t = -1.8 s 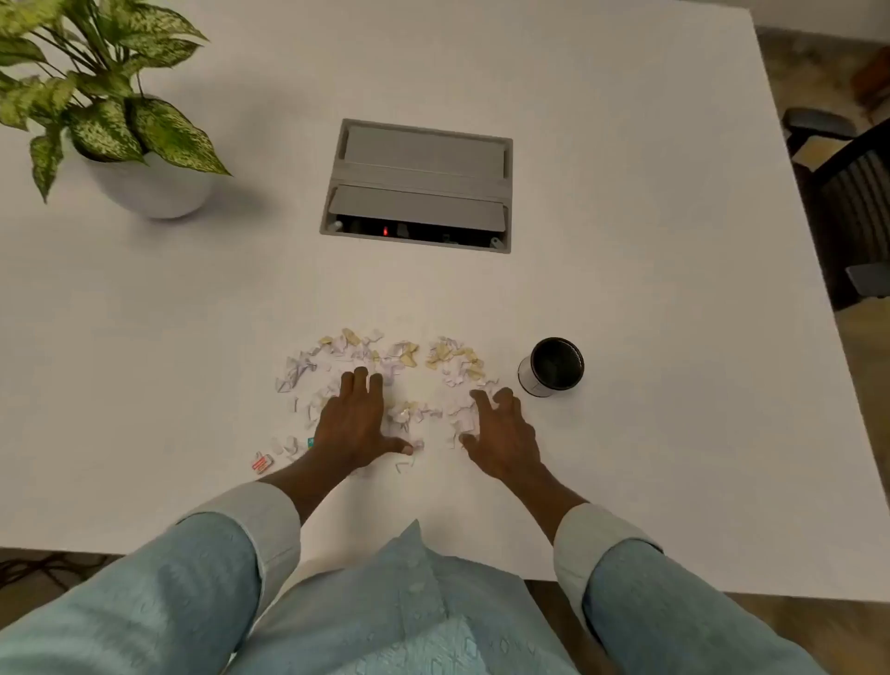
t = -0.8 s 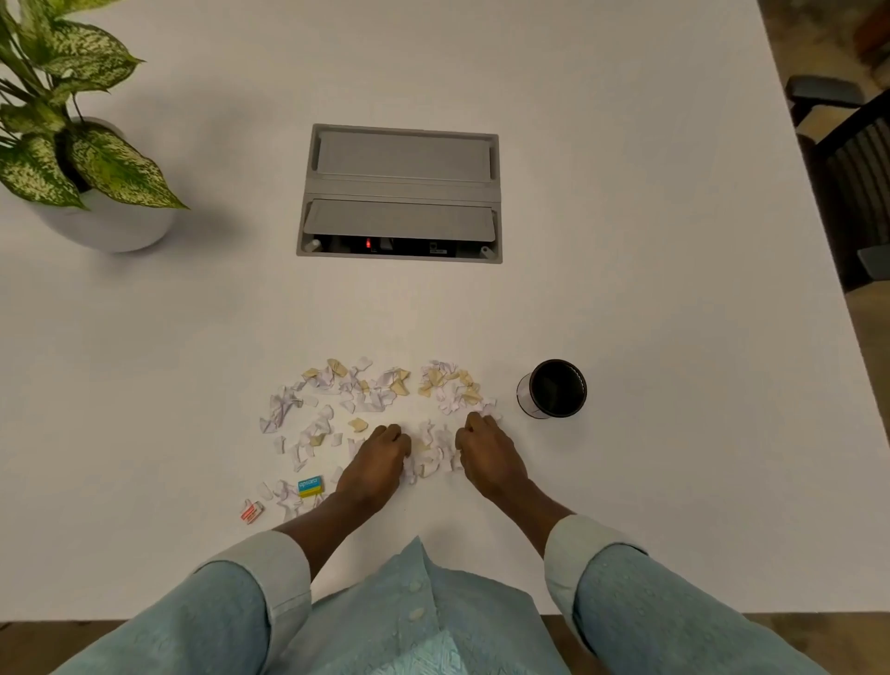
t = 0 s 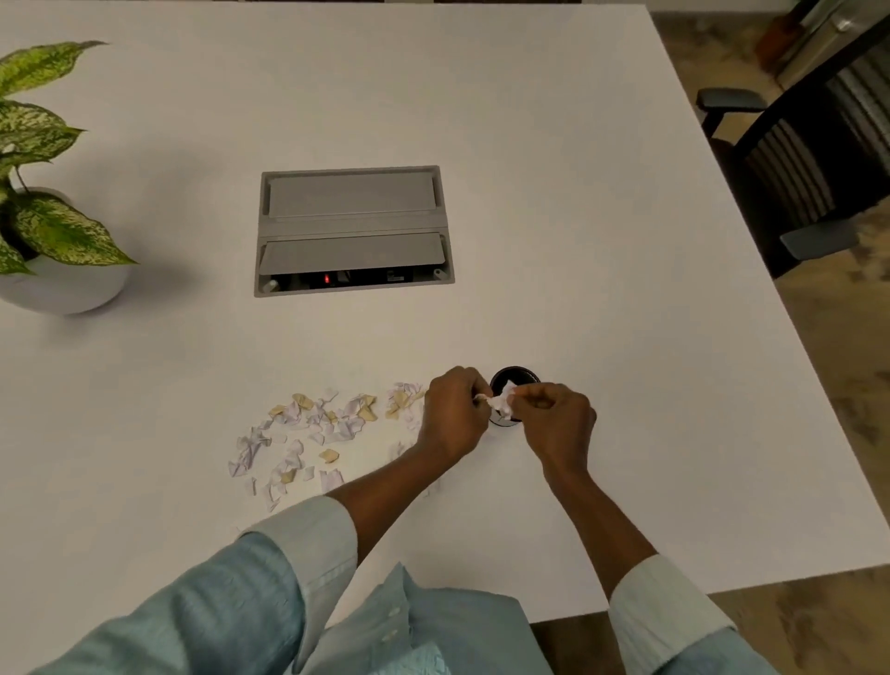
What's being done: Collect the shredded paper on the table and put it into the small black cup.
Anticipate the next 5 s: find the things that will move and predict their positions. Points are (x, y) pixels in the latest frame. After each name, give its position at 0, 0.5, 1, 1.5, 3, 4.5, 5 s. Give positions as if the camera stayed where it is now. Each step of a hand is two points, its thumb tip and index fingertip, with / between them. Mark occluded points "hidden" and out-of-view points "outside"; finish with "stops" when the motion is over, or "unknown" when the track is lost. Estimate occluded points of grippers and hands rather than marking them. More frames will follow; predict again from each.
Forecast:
bunch of paper scraps: (501, 404) (516, 394) (508, 394) (508, 394) hidden hidden hidden
bunch of paper scraps: (406, 399) (406, 399) (406, 399) (425, 411) (510, 392) stops
left hand: (475, 404)/(483, 402) (501, 389)/(503, 379) (416, 423)/(419, 400) (411, 477)/(410, 391) (497, 397)/(499, 390) (421, 484)/(415, 409) (423, 456)/(420, 438)
right hand: (509, 393)/(514, 395) (532, 382)/(533, 380) (482, 434)/(477, 423) (437, 478)/(450, 412) (520, 398)/(527, 394) (449, 469)/(457, 410) (450, 437)/(437, 423)

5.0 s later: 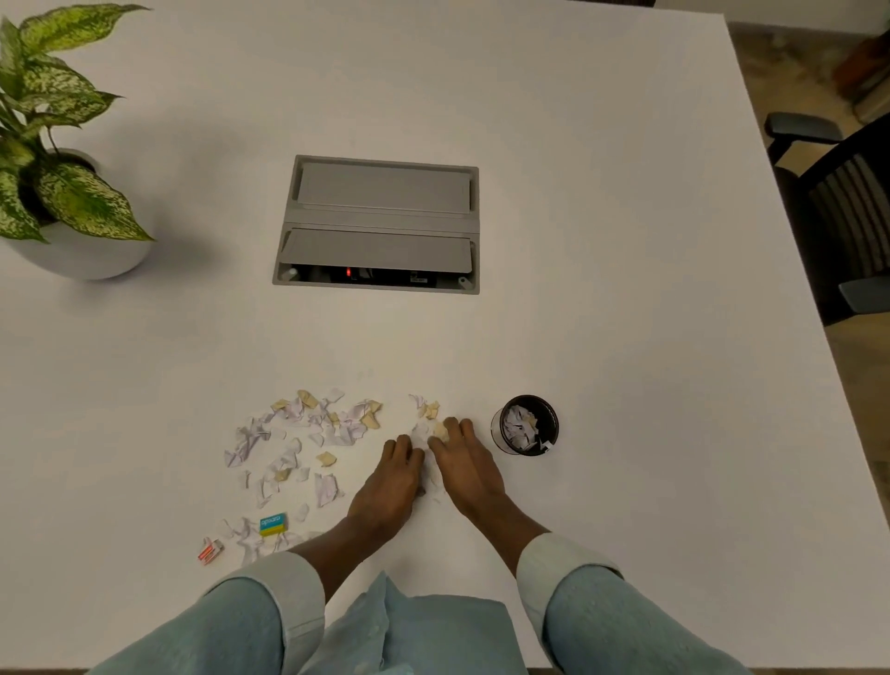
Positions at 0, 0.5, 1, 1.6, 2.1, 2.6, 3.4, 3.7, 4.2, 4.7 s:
bunch of paper scraps: (428, 466) (432, 468) (517, 431) (524, 429) (524, 429) (524, 429) hidden hidden hidden hidden
bunch of paper scraps: (426, 411) (426, 411) (426, 411) (426, 411) (426, 411) (426, 411) (419, 418) (417, 441) (415, 477) (452, 454)
left hand: (422, 476)/(421, 455) (400, 476)/(403, 477) (497, 428)/(501, 427) (516, 410)/(510, 388) (438, 509)/(448, 442) (437, 505)/(449, 441) (397, 526)/(418, 469) (393, 541)/(409, 500) (386, 528)/(398, 502) (404, 474)/(410, 472)
right hand: (452, 460)/(441, 443) (458, 468)/(449, 461) (528, 445)/(528, 438) (565, 437)/(554, 420) (553, 461)/(546, 435) (554, 435)/(549, 430) (446, 435)/(423, 404) (438, 441)/(405, 402) (442, 464)/(430, 465) (460, 453)/(451, 450)

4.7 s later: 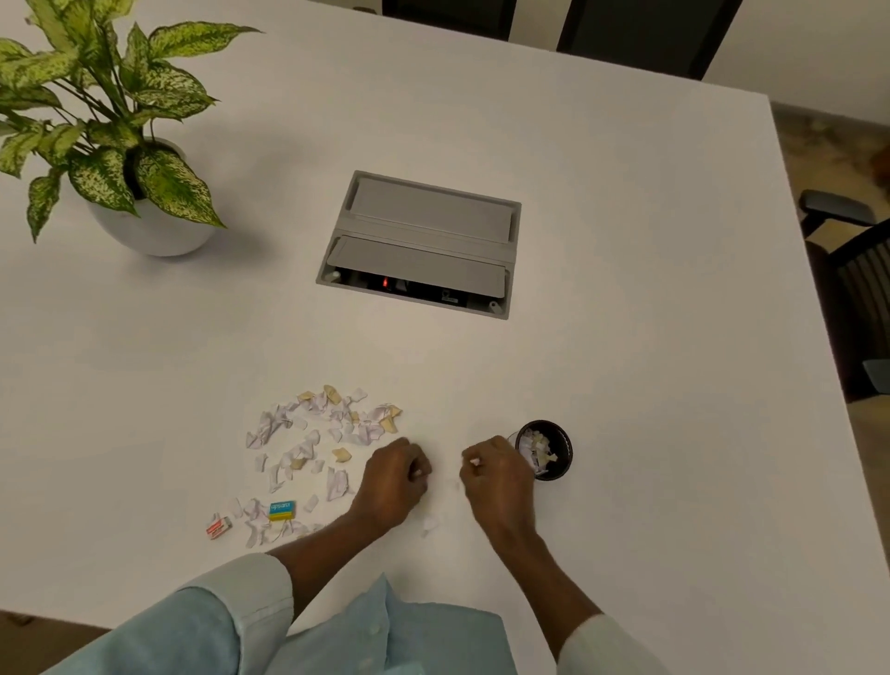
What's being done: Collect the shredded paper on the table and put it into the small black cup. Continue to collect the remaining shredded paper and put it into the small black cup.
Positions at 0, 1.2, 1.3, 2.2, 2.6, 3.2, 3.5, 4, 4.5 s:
bunch of paper scraps: (466, 465) (424, 506) (424, 506) (448, 512) (534, 454) stops
left hand: (417, 478)/(423, 478) (383, 545)/(393, 475) (377, 543)/(393, 480) (404, 513)/(405, 509) (521, 457)/(520, 452) (485, 453)/(489, 443) (391, 479)/(405, 456) (368, 530)/(386, 462) (367, 530)/(385, 461)
right hand: (474, 466)/(466, 461) (427, 540)/(458, 482) (423, 540)/(453, 477) (455, 516)/(454, 512) (548, 457)/(555, 456) (563, 471)/(552, 455) (467, 510)/(463, 499) (431, 505)/(425, 458) (447, 511)/(433, 513)

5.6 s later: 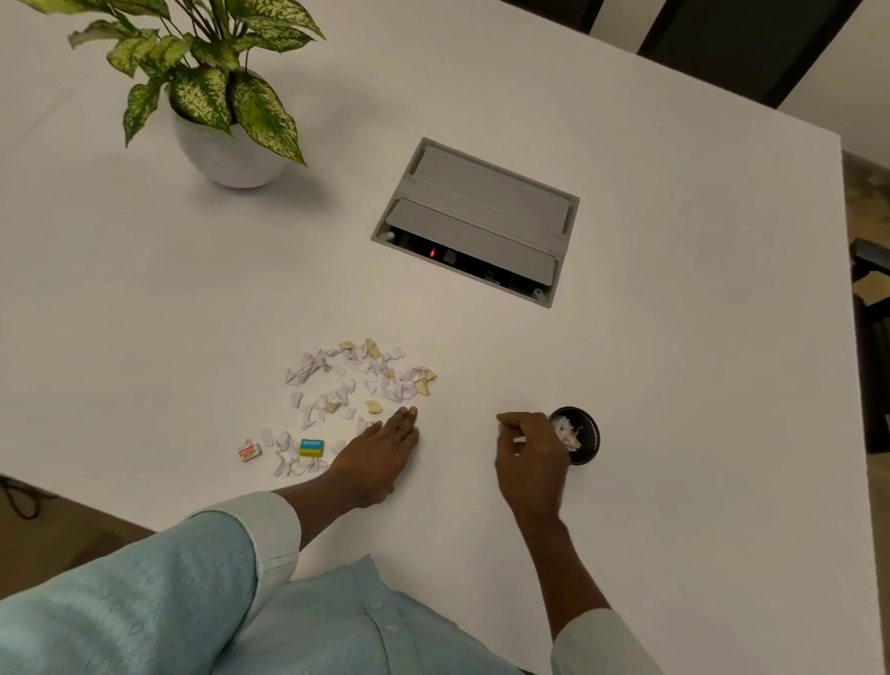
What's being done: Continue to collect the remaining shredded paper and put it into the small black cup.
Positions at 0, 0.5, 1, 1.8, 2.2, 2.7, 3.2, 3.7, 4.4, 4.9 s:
bunch of paper scraps: (406, 383) (406, 383) (401, 384) (445, 411) (550, 425) (582, 435) (571, 434) stops
bunch of paper scraps: hidden (354, 479) (354, 479) (354, 479) (354, 479) (354, 479) (354, 479) (354, 479) (355, 451) (386, 464)
left hand: (391, 477)/(415, 420) (369, 413)/(375, 379) (381, 383)/(392, 362) (403, 392)/(410, 392) (539, 415)/(535, 413) (572, 425)/(577, 422) (434, 416)/(438, 407) (353, 505)/(350, 438) (342, 469)/(354, 447) (332, 477)/(346, 474)
right hand: (509, 428)/(503, 419) (434, 418)/(448, 387) (391, 398)/(403, 365) (462, 409)/(456, 403) (562, 434)/(567, 426) (594, 448)/(604, 429) (520, 432)/(516, 416) (366, 521)/(391, 447) (357, 466)/(355, 427) (398, 463)/(394, 460)

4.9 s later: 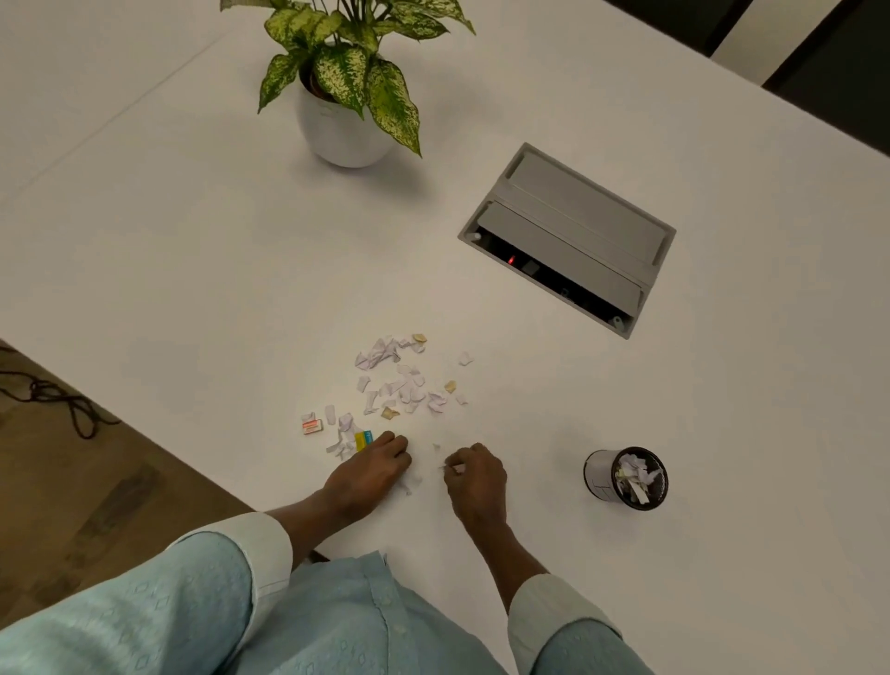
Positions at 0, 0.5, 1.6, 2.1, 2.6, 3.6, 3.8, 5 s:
small blue and yellow packet: (364, 440) (364, 440) (364, 440) (364, 440) (364, 440) (364, 440) (364, 443) (468, 447)
bunch of paper scraps: (442, 466) (507, 439) (641, 478) hidden hidden hidden hidden hidden
left hand: (387, 468)/(401, 467) (495, 437)/(507, 440) (596, 483)/(608, 457) (475, 507)/(515, 440) (470, 493)/(504, 444) (357, 483)/(338, 418) (364, 475)/(349, 416) (473, 462)/(478, 437)
right hand: (454, 467)/(449, 463) (560, 483)/(567, 481) (652, 508)/(658, 474) (605, 483)/(625, 460) (622, 483)/(629, 469) (408, 489)/(450, 442) (383, 501)/(413, 448) (503, 498)/(515, 490)

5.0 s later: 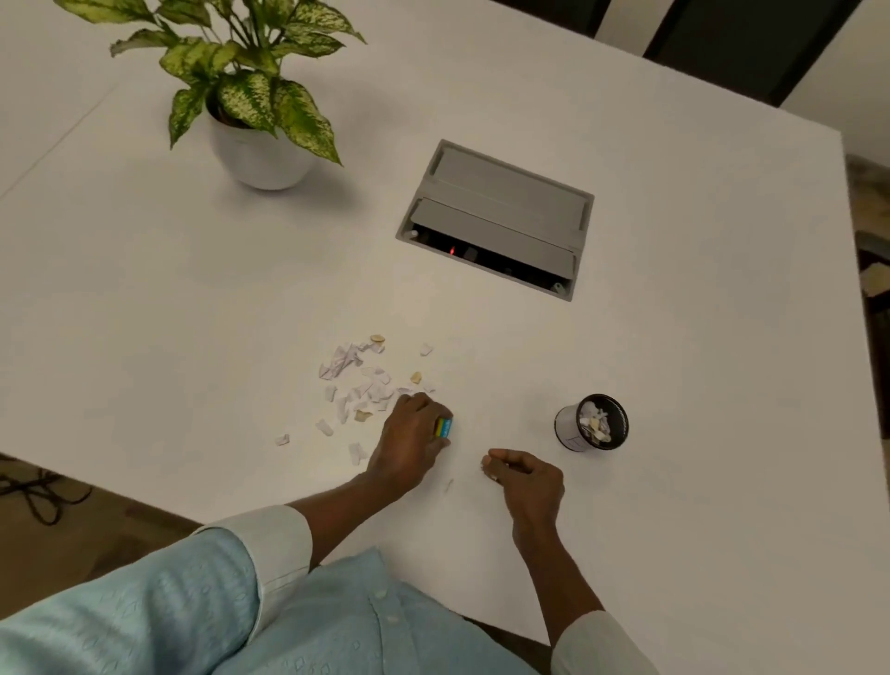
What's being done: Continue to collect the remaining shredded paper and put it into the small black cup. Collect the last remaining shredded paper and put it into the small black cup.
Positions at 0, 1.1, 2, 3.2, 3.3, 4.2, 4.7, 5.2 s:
small blue and yellow packet: (442, 429) (602, 419) stops
few white paper scraps: hidden (554, 470) (554, 470) (484, 468) (467, 472) (514, 474) (494, 490) (531, 460)
left hand: (448, 439)/(448, 416) (568, 411)/(573, 399) (457, 464)/(484, 410) (431, 449)/(485, 406) stops
right hand: (483, 466)/(492, 456) (645, 429)/(629, 413) (576, 426)/(577, 419) (458, 490)/(476, 464) (440, 487)/(465, 462) (516, 485)/(518, 477) (481, 499)/(490, 480) (538, 465)/(530, 460)

